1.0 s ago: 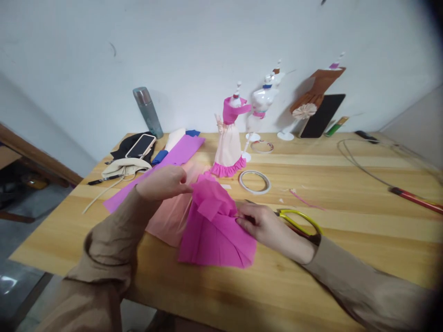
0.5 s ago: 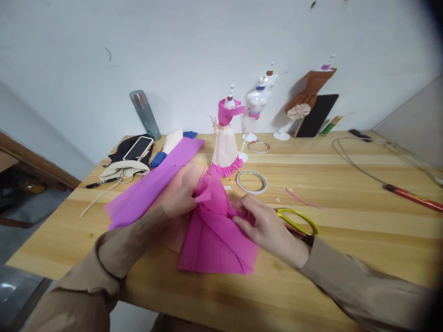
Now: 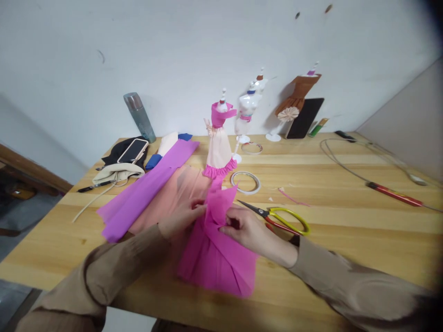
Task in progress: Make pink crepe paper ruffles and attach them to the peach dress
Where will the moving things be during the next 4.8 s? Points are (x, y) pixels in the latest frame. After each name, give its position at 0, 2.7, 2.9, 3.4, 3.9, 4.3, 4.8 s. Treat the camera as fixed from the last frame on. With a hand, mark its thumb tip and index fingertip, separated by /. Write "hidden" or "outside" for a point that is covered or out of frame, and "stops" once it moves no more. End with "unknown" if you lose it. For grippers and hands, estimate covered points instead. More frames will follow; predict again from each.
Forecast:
pink crepe paper strip: (219, 205) (226, 253) (227, 252) (227, 255) (225, 253) (225, 255) (227, 256)
pink crepe paper sheet: (218, 251) (171, 176) stops
right hand: (221, 227)/(230, 231) (224, 265)/(238, 266) stops

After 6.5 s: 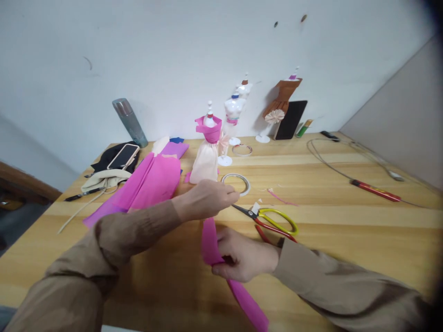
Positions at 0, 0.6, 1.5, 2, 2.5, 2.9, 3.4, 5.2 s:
pink crepe paper strip: (216, 260) (217, 277) (226, 274) (234, 255) (224, 242) stops
white tape roll: (235, 184) (249, 187) (275, 180) (250, 253) (225, 225) (211, 216) (210, 219) (218, 244)
left hand: (225, 194)/(231, 199) (232, 197)/(239, 200) (243, 210)/(249, 211) (223, 261)/(219, 263) (216, 264)/(207, 245) (208, 213)/(201, 212) (209, 199)/(217, 200) (215, 219)/(223, 210)
right hand: (215, 272)/(229, 266) (225, 293)/(236, 284) (227, 282)/(239, 277) (219, 231)/(221, 230) (258, 181)/(242, 201) (247, 210)/(237, 207) (225, 232)/(220, 234) (221, 220)/(216, 215)

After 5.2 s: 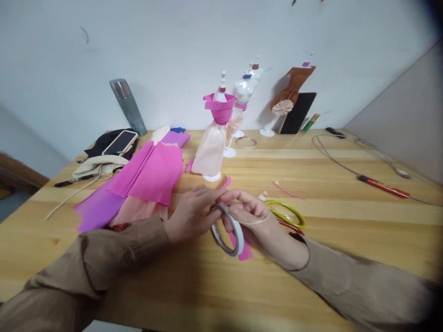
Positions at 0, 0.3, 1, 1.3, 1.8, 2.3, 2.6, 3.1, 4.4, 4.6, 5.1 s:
pink crepe paper strip: (237, 242) (237, 242) (237, 242) (237, 242) (237, 242) (237, 242) (237, 242) (237, 242) (226, 235) (225, 225) (216, 239)
white tape roll: (227, 230) (227, 224) (228, 213) (222, 212) (232, 194) (232, 187) (232, 187) (232, 189) (223, 166) (222, 171) (223, 179)
right hand: (228, 206)/(221, 203) (234, 201)/(227, 197) (241, 179)/(236, 185) (233, 190)/(239, 216) (242, 184)/(234, 200) (243, 186)/(241, 205) (242, 188)/(240, 204) (241, 191)/(239, 206) (243, 228)/(238, 233) (250, 221)/(233, 225) (221, 243)/(234, 245)

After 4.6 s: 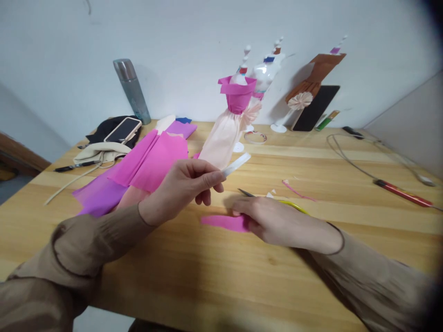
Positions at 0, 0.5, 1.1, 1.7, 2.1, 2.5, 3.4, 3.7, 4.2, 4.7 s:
pink crepe paper strip: (230, 222) (221, 236) (264, 214) (251, 220) (250, 216) (256, 217) (250, 199) (251, 206) (261, 218) (262, 222)
white tape roll: (235, 165) (234, 173) (231, 182) (227, 182) (230, 187) (232, 185) (227, 187) stops
left hand: (230, 173)/(222, 188) (232, 186)/(222, 195) (237, 196)/(229, 197) (230, 190)/(224, 200) (232, 196)/(221, 204) (231, 191)/(218, 207) (228, 199)/(224, 211) stops
right hand: (257, 219)/(238, 223) (226, 240)/(240, 244) (245, 208)/(252, 222) (237, 210)/(254, 215) (249, 217)/(243, 220) (246, 211)/(249, 215) (245, 196)/(250, 206) (239, 202)/(246, 209) (252, 203)/(249, 204) (247, 209)/(254, 214)

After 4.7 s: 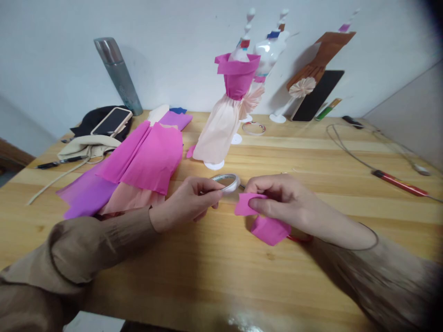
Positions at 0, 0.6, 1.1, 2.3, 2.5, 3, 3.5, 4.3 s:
pink crepe paper strip: (262, 219) (249, 212) (247, 212) (244, 206) stops
left hand: (227, 193)/(219, 208) (231, 198)/(228, 212) (232, 199)/(234, 213) (235, 206)/(230, 221) (233, 203)/(229, 215) (225, 200)/(223, 213) (225, 199)/(225, 211) (224, 208)/(217, 213)
right hand: (246, 205)/(253, 211) (233, 198)/(244, 213) (233, 199)/(242, 213) (235, 201)/(247, 215) (233, 202)/(246, 215) (229, 206)/(236, 216) (233, 203)/(240, 216) (228, 205)/(239, 220)

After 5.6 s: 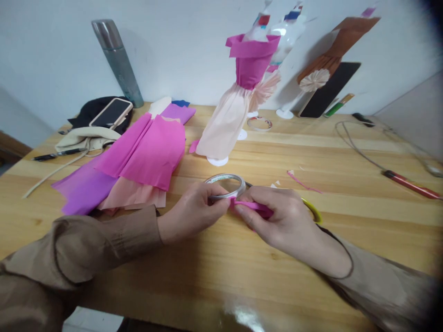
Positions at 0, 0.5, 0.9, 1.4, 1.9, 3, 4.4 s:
left hand: (233, 199)/(230, 216) (233, 202)/(233, 216) (232, 205)/(231, 220) (233, 202)/(227, 218) (231, 197)/(225, 213) (231, 195)/(224, 209) (223, 201)/(216, 214)

